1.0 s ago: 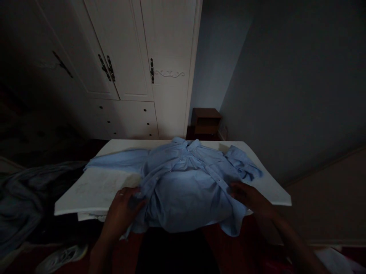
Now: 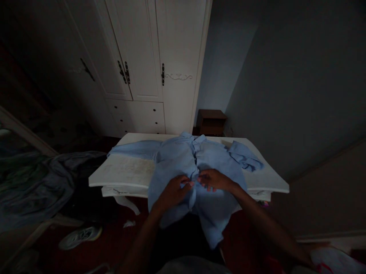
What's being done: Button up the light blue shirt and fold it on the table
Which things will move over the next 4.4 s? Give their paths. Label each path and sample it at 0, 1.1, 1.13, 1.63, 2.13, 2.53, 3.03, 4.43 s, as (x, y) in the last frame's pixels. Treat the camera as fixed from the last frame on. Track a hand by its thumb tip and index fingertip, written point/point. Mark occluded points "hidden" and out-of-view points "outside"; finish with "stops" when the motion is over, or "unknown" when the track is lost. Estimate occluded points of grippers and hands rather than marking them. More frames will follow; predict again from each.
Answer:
light blue button-up shirt: (196, 174) (194, 172) (194, 171) (190, 167) (191, 168) (190, 167) (190, 170) (188, 158)
left hand: (191, 182)/(190, 185) (168, 136)/(168, 136) (167, 133)/(167, 134) (177, 138)/(179, 136) (187, 151)/(185, 145) (187, 152)/(187, 147) (182, 137)/(187, 135) (190, 171)/(184, 174)
right hand: (199, 182)/(200, 184) (219, 138)/(218, 138) (220, 136)/(219, 136) (206, 137)/(201, 132) (193, 140)/(190, 141) (192, 140)/(187, 139) (195, 137)/(189, 132) (194, 153)/(190, 152)

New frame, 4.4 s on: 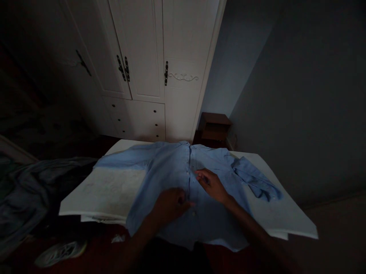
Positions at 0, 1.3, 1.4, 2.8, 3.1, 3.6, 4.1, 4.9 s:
light blue button-up shirt: (190, 183) (192, 193) (193, 195) (191, 201) (191, 208) (191, 211) (192, 218) (195, 224)
left hand: (192, 202)/(183, 205) (181, 243)/(183, 242) (182, 248)/(182, 243) (176, 259)/(172, 245) (175, 259)/(174, 248) (172, 260)/(175, 248) (173, 258)/(176, 253) (190, 263)/(191, 260)
right hand: (197, 176)/(193, 173) (196, 254)/(196, 234) (190, 258)/(191, 253) (189, 230)/(193, 227) (194, 249)/(190, 243) (193, 238)/(190, 236) (206, 251)/(196, 251) (204, 269)/(195, 270)

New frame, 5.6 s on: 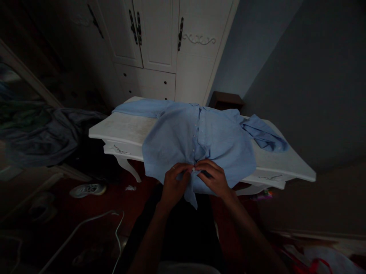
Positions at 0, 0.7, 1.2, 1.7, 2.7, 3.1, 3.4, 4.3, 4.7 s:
left hand: (191, 169)/(195, 168) (192, 172)/(192, 165) (190, 170)/(193, 161) stops
right hand: (197, 171)/(193, 170) (194, 168)/(190, 165) (195, 164)/(190, 162) (193, 163)/(189, 162) (193, 165)/(191, 164) (192, 165)/(191, 164) (193, 163)/(191, 164) (196, 162)/(192, 163) (197, 161)/(192, 162)

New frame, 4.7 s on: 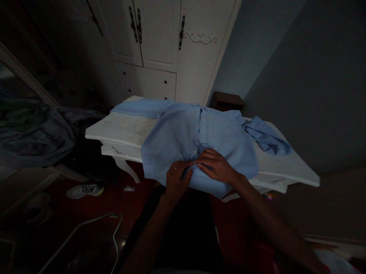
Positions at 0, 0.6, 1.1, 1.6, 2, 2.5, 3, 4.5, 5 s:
left hand: (191, 168)/(193, 164) (191, 168)/(195, 166) (192, 166)/(194, 164) (193, 166)/(191, 164) (190, 166)/(189, 167) (192, 176)/(194, 177) (193, 176)/(194, 172) (152, 165)/(139, 161) (137, 165)/(128, 162)
right hand: (198, 165)/(193, 165) (199, 166)/(192, 165) (200, 164)/(193, 162) (200, 163)/(195, 163) (202, 164)/(199, 157) (198, 171)/(196, 172) (197, 171)/(195, 177) (239, 183)/(246, 182) (244, 186)/(244, 188)

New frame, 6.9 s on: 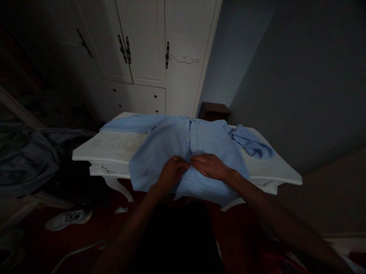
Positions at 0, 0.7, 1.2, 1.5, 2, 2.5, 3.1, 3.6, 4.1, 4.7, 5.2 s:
left hand: (188, 166)/(192, 169) (189, 163)/(193, 163) (193, 169)/(193, 164) (190, 166)/(193, 163) (188, 165)/(193, 162) (187, 166)/(191, 162) (186, 168)/(192, 163) (189, 166)/(189, 163) (186, 166)/(187, 166) (161, 162)/(157, 153) (155, 165)/(149, 154)
right hand: (193, 166)/(190, 168) (195, 168)/(191, 168) (195, 169)/(191, 168) (195, 167)/(190, 166) (194, 164)/(190, 164) (194, 166)/(191, 168) (190, 164)/(190, 167) (192, 167)/(192, 170) (192, 167)/(192, 170) (212, 169)/(215, 155) (226, 180)/(229, 161)

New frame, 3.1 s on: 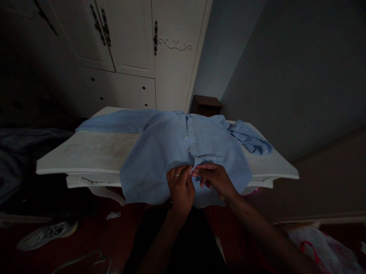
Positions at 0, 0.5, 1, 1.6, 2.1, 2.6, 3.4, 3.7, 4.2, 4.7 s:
left hand: (188, 173)/(194, 167) (192, 172)/(192, 167) (188, 171)/(190, 171) (159, 167)/(153, 156) (152, 173)/(143, 159) (180, 161)/(176, 149) (184, 153)/(185, 156) (184, 154)/(185, 159) (186, 150)/(188, 151) (187, 149)/(189, 152)
right hand: (194, 169)/(193, 171) (196, 172)/(195, 175) (196, 172)/(195, 176) (216, 172)/(218, 155) (230, 181)/(233, 160) (195, 156)/(189, 145) (192, 148)/(189, 151) (192, 156)/(185, 156) (191, 151)/(190, 152) (192, 152)/(190, 155)

